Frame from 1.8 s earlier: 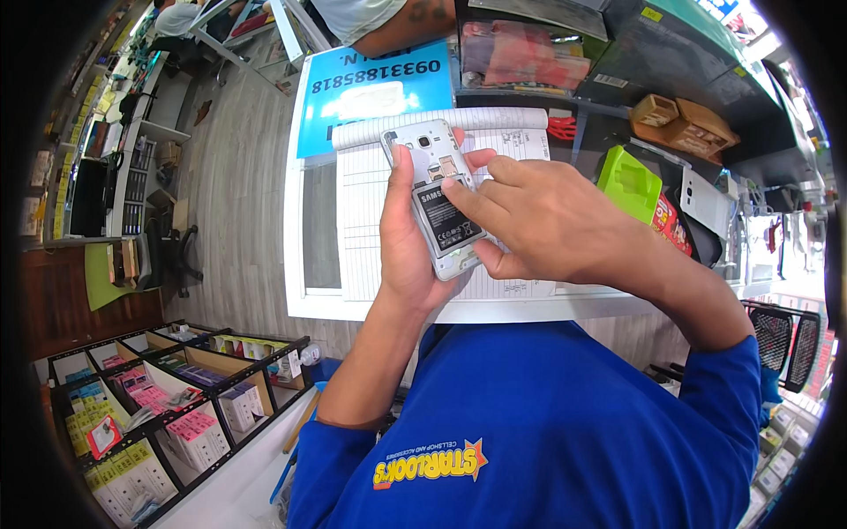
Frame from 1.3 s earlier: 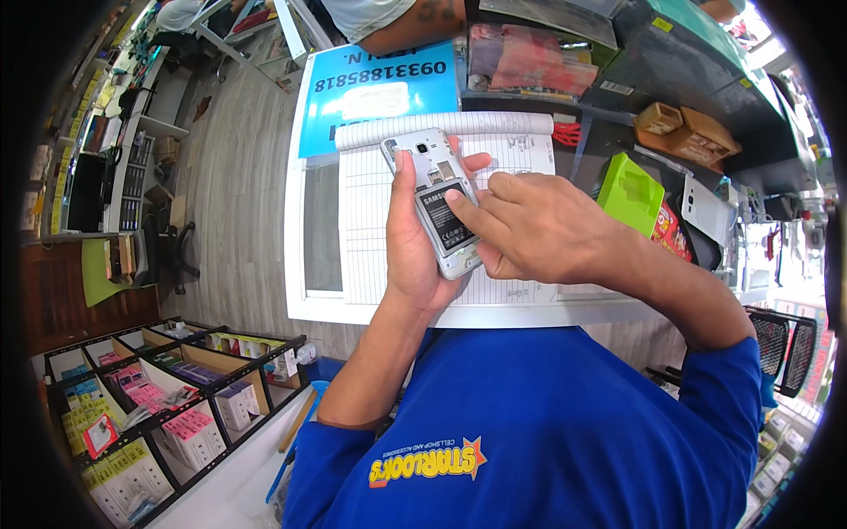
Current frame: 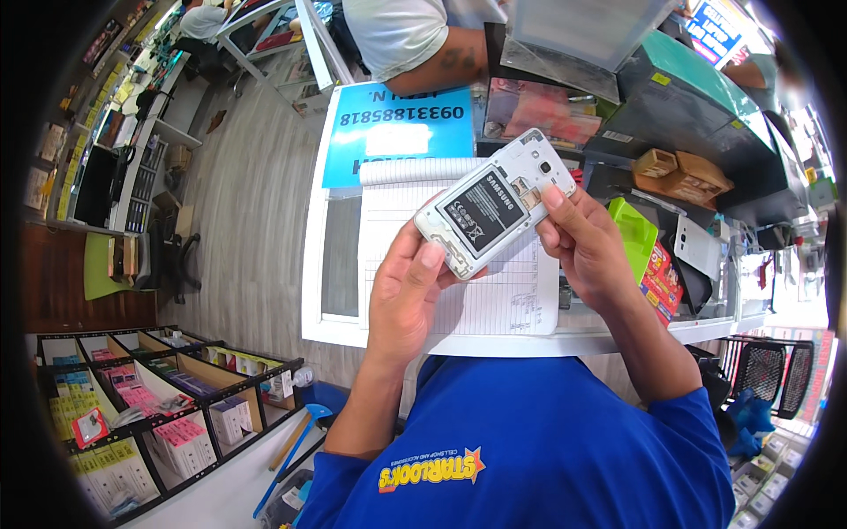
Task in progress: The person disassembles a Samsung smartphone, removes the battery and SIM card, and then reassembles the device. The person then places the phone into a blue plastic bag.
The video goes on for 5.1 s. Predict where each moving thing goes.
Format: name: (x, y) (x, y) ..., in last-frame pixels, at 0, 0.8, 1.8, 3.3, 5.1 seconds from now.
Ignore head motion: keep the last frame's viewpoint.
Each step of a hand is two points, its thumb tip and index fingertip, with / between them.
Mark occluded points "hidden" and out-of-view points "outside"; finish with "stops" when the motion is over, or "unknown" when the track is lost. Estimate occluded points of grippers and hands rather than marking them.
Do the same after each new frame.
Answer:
white Samsung smartphone with exposed battery: (495, 204) (442, 232) (430, 224) (536, 257) (556, 284)
left hand: (424, 241)/(447, 200) (382, 189)/(460, 175) (368, 192)/(444, 169) (546, 278)/(529, 208) (562, 267)/(548, 228)
right hand: (551, 188)/(531, 197) (487, 281)/(466, 258) (478, 277)/(473, 267) (559, 191)/(540, 225) (598, 202)/(523, 201)

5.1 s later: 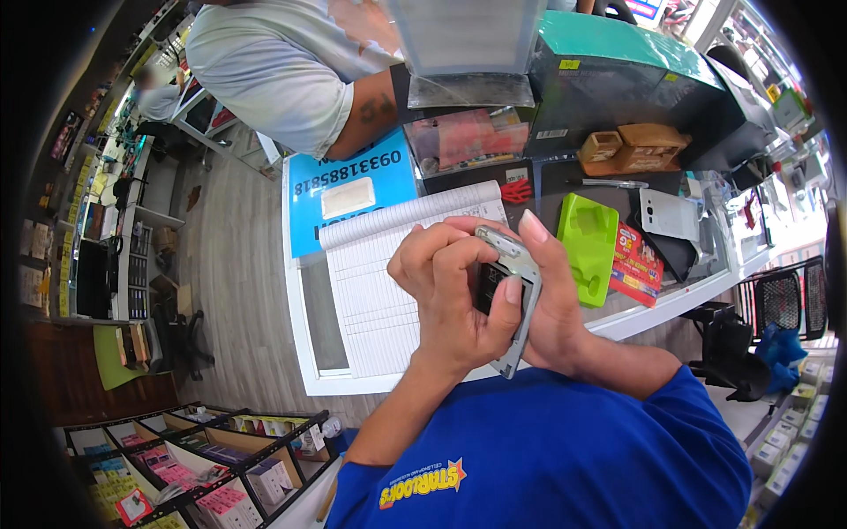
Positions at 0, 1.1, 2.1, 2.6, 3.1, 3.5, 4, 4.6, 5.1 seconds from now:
white Samsung smartphone with exposed battery: (508, 299) (518, 330) (518, 331) (520, 334) (513, 336) (518, 331) (515, 308) (410, 270) (356, 222)
left hand: (514, 279)/(488, 248) (510, 288)/(501, 289) (504, 303)/(495, 288) (508, 296)/(504, 290) (501, 293)/(495, 289) (501, 301)/(495, 295) (444, 290)/(457, 257) (374, 261)/(391, 241) (339, 212)/(347, 196)
right hand: (528, 211)/(460, 228) (520, 246)/(477, 267) (522, 243)/(477, 266) (524, 242)/(478, 261) (512, 247)/(471, 269) (522, 241)/(467, 263) (564, 217)/(448, 236) (482, 217)/(462, 203) (476, 258)/(467, 256)

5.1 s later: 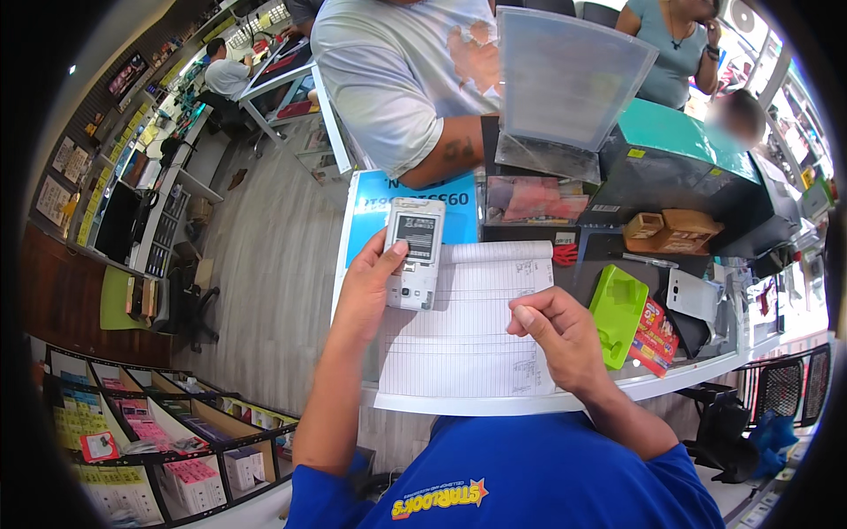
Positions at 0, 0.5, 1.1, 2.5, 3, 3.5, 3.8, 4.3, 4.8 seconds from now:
white Samsung smartphone with exposed battery: (414, 254) (418, 278) (462, 115) stops
left hand: (403, 242)/(410, 228) (417, 270)/(396, 243) (481, 320)/(484, 294) (435, 335)/(449, 350) (477, 337)/(471, 334) (481, 338)/(477, 335) (481, 337)/(478, 335) (481, 337)/(476, 335) (467, 336)/(463, 338)
right hand: (522, 311)/(512, 308) (519, 284)/(513, 292) (530, 305)/(509, 308) (510, 334)/(481, 346) (500, 333)/(475, 346) (505, 323)/(483, 334) (506, 316)/(485, 325) (503, 310)/(485, 319) (489, 313)/(469, 323)

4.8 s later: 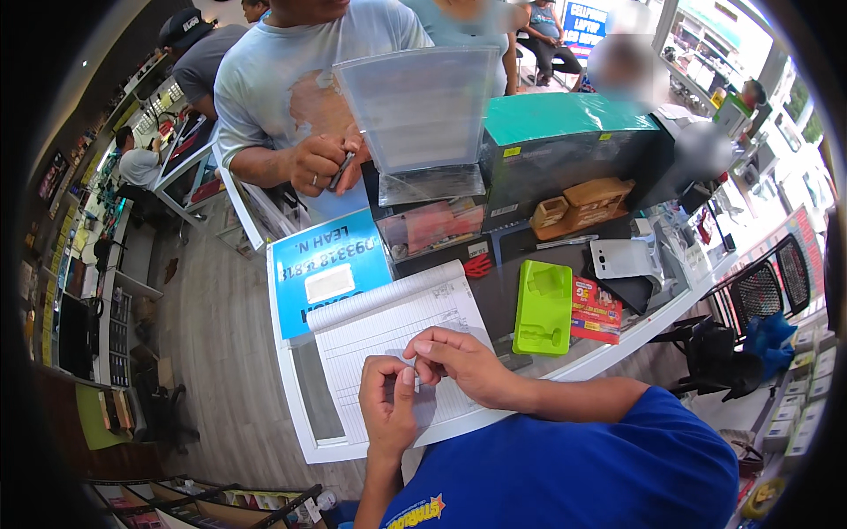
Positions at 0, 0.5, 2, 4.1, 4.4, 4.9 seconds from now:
left hand: (409, 371)/(407, 373) (410, 370)/(406, 371) (300, 453)/(289, 437) (45, 245)/(53, 228) (72, 188)/(84, 182) (105, 151)/(112, 151)
right hand: (421, 344)/(406, 358) (424, 344)/(411, 359) (412, 418)/(410, 419) (73, 180)/(73, 172) (94, 149)/(93, 143) (108, 123)/(107, 119)

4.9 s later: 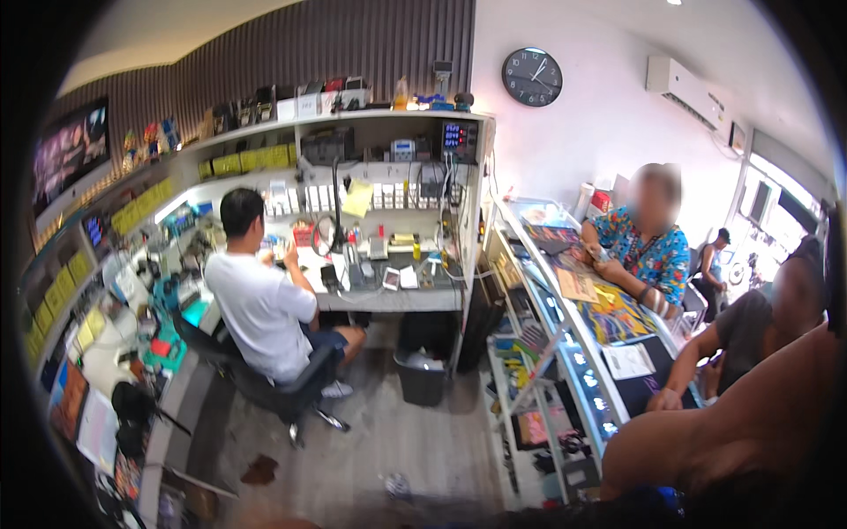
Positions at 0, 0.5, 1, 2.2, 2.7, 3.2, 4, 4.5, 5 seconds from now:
left hand: outside/(458, 519) (416, 324)/(416, 315) (364, 224)/(357, 206) (231, 287)/(239, 291) (344, 446)/(350, 456) (342, 429)/(350, 439) (353, 430)/(365, 439) (359, 431)/(373, 439) (383, 440)/(391, 450)
right hand: (735, 466)/(746, 422) (567, 251)/(558, 213) (536, 194)/(529, 175) (379, 264)/(375, 264) (323, 266)/(326, 268) (319, 281)/(320, 281) (314, 271)/(320, 270) (313, 269)/(317, 272) (338, 282)/(339, 286)

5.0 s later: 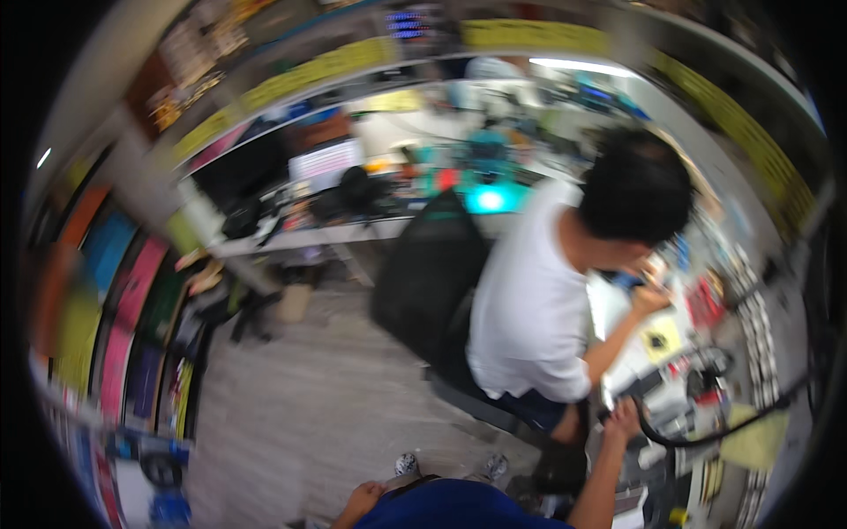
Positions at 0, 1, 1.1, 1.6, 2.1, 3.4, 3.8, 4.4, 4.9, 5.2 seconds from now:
thin metal pry tool: hidden hidden (240, 462) (177, 468) (140, 481) hidden hidden hidden hidden hidden
left hand: (386, 485)/(383, 487) (242, 474)/(252, 474) (228, 475)/(237, 475) (173, 470)/(180, 470) (146, 487)/(153, 486) unknown
right hand: (640, 398)/(634, 402) (258, 456)/(268, 458) (244, 449)/(253, 452) (179, 468)/(186, 474) (139, 478)/(146, 482) unknown

